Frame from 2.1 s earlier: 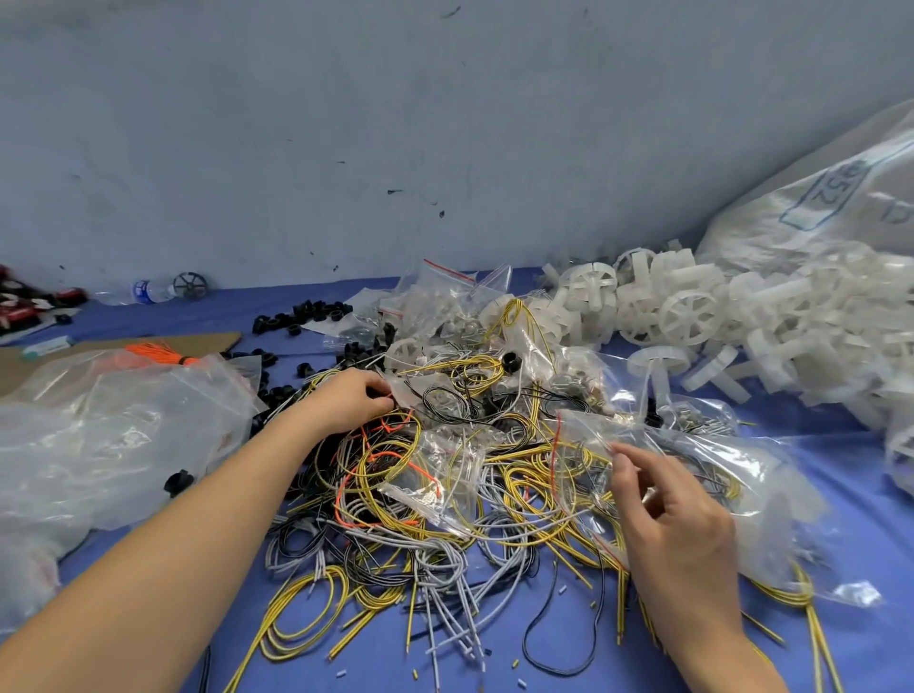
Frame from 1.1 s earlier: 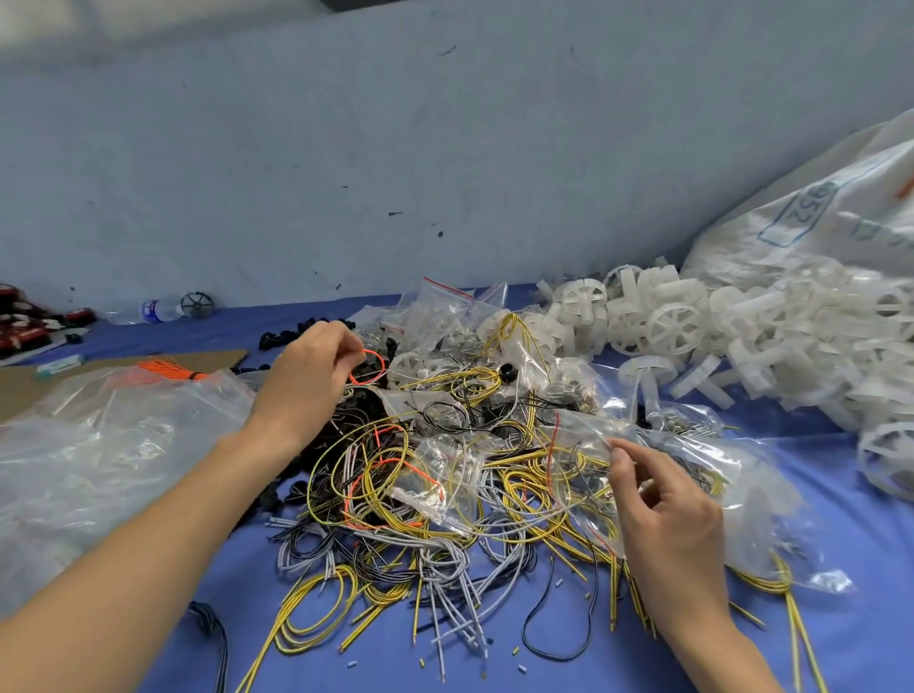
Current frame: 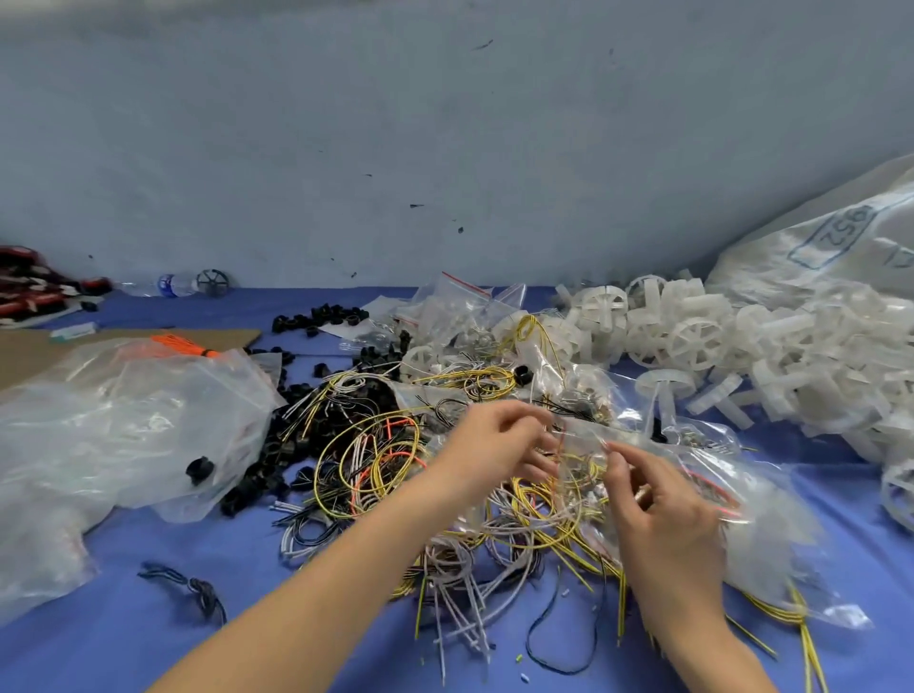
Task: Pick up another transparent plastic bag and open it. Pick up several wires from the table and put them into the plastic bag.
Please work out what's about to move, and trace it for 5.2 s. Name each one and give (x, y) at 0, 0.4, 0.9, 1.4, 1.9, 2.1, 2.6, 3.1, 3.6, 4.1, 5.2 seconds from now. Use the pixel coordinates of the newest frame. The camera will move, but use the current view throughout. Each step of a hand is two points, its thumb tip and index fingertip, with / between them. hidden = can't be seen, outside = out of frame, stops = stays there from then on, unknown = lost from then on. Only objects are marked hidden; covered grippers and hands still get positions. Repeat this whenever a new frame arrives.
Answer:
clear zip bag with red seal: (707, 507) (710, 513) (716, 512) (686, 497) (693, 484) (704, 491) (723, 482) (729, 480) (757, 498) (776, 521) (772, 434)
coiled orange wire: (714, 490) (708, 497) (735, 509) hidden hidden hidden hidden hidden hidden hidden hidden
small black plastic part: hidden hidden (323, 408) (375, 320) hidden hidden hidden hidden hidden hidden hidden
small clear parts packet: (541, 354) (541, 354) (541, 354) (541, 354) (541, 354) (541, 354) (544, 357) (612, 344) (595, 421) hidden hidden
left hand: (531, 425)/(553, 424) (298, 409)/(320, 404) (323, 412)/(327, 404) (371, 341)/(368, 316) (629, 400)/(634, 387) (524, 368)/(530, 362) (527, 331)/(533, 328) (600, 347)/(592, 356) (639, 443)/(633, 451) (651, 501)/(668, 506) (794, 346)/(748, 351)
right hand: (615, 463)/(606, 454) (619, 477)/(608, 471) (639, 465)/(623, 458) (692, 446)/(667, 445) (680, 418)/(658, 414) (665, 423)/(645, 418) (672, 421)/(653, 416) (682, 421)/(663, 416) (701, 430)/(680, 423) (720, 433)/(696, 426) (834, 376)/(839, 316)

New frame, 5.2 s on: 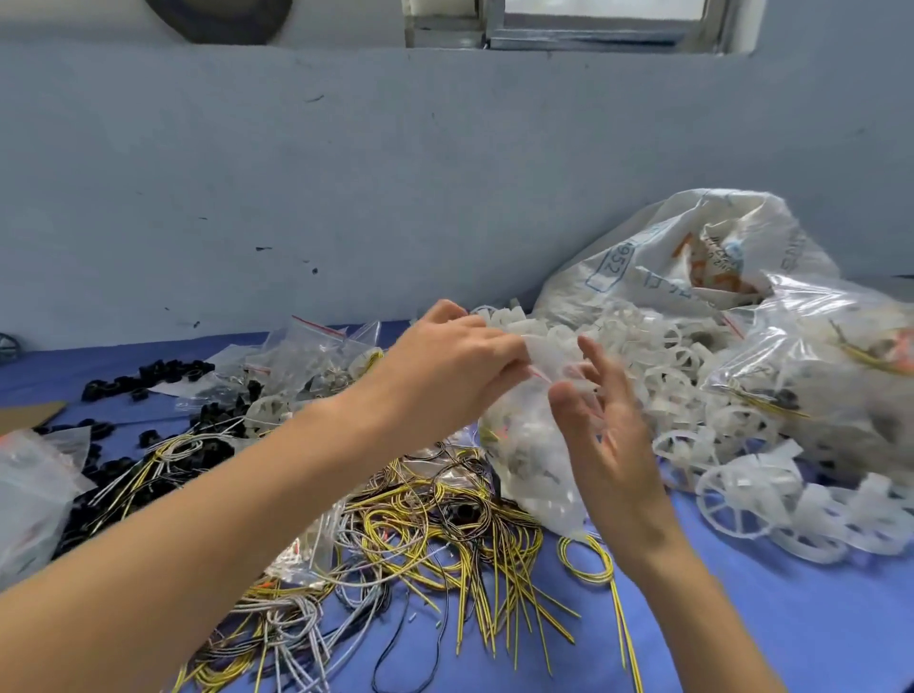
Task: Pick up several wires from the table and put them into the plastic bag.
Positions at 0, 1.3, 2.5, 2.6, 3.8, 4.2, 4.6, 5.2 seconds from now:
clear zip bag with red seal: (536, 436) (471, 518) (480, 530) (480, 529) (512, 532) (513, 552) (522, 544) (509, 496)
coiled orange wire: hidden (432, 571) (439, 576) (444, 581) (487, 557) (480, 554) (497, 554) (468, 527)
small black plastic part: hidden (487, 576) (487, 577) (491, 577) (524, 559) (526, 571) (531, 568) (500, 549)
left hand: (537, 365)/(518, 370) (425, 395)/(419, 424) (519, 382)/(494, 386) (521, 379)/(492, 398) (441, 405)/(436, 418) (468, 401)/(473, 413) (458, 381)/(470, 399) (434, 340)/(440, 363)
right hand: (559, 385)/(571, 337) (527, 378)/(518, 365) (516, 373)/(498, 377) (519, 370)/(498, 374) (571, 379)/(563, 372) (462, 414)/(470, 425) (488, 406)/(491, 420) (608, 391)/(595, 410)

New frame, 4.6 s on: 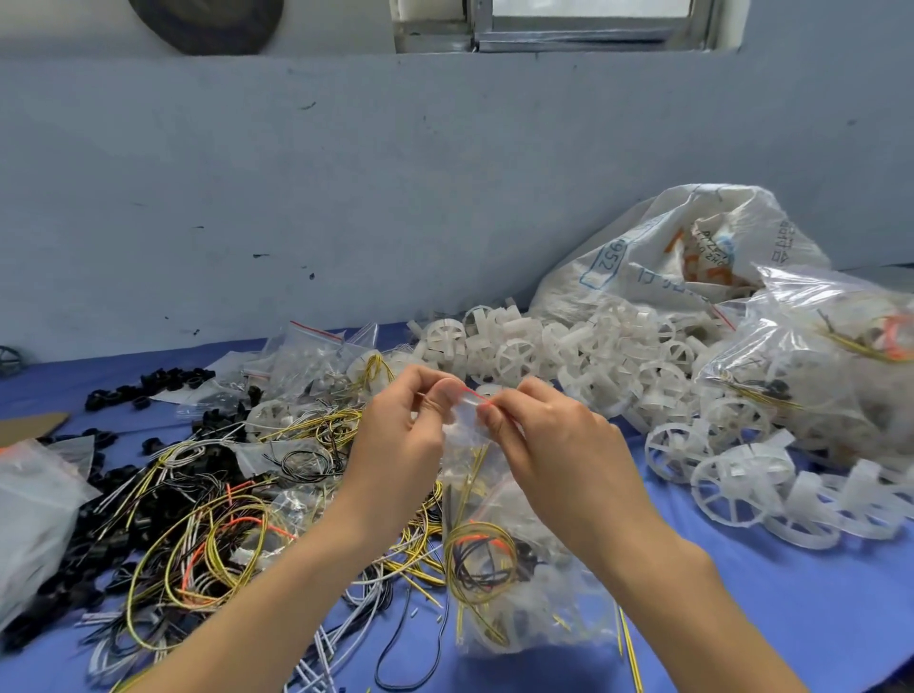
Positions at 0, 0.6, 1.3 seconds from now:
clear zip bag with red seal: (517, 536) (503, 489) (682, 273)
coiled orange wire: (493, 546) (464, 520) (649, 272)
small black plastic part: (526, 559) (496, 541) (680, 307)
left hand: (451, 379)/(463, 396) (427, 339)/(434, 362) (679, 198)/(678, 212)
right hand: (481, 403)/(485, 417) (597, 384)/(586, 404) (791, 228)/(788, 252)

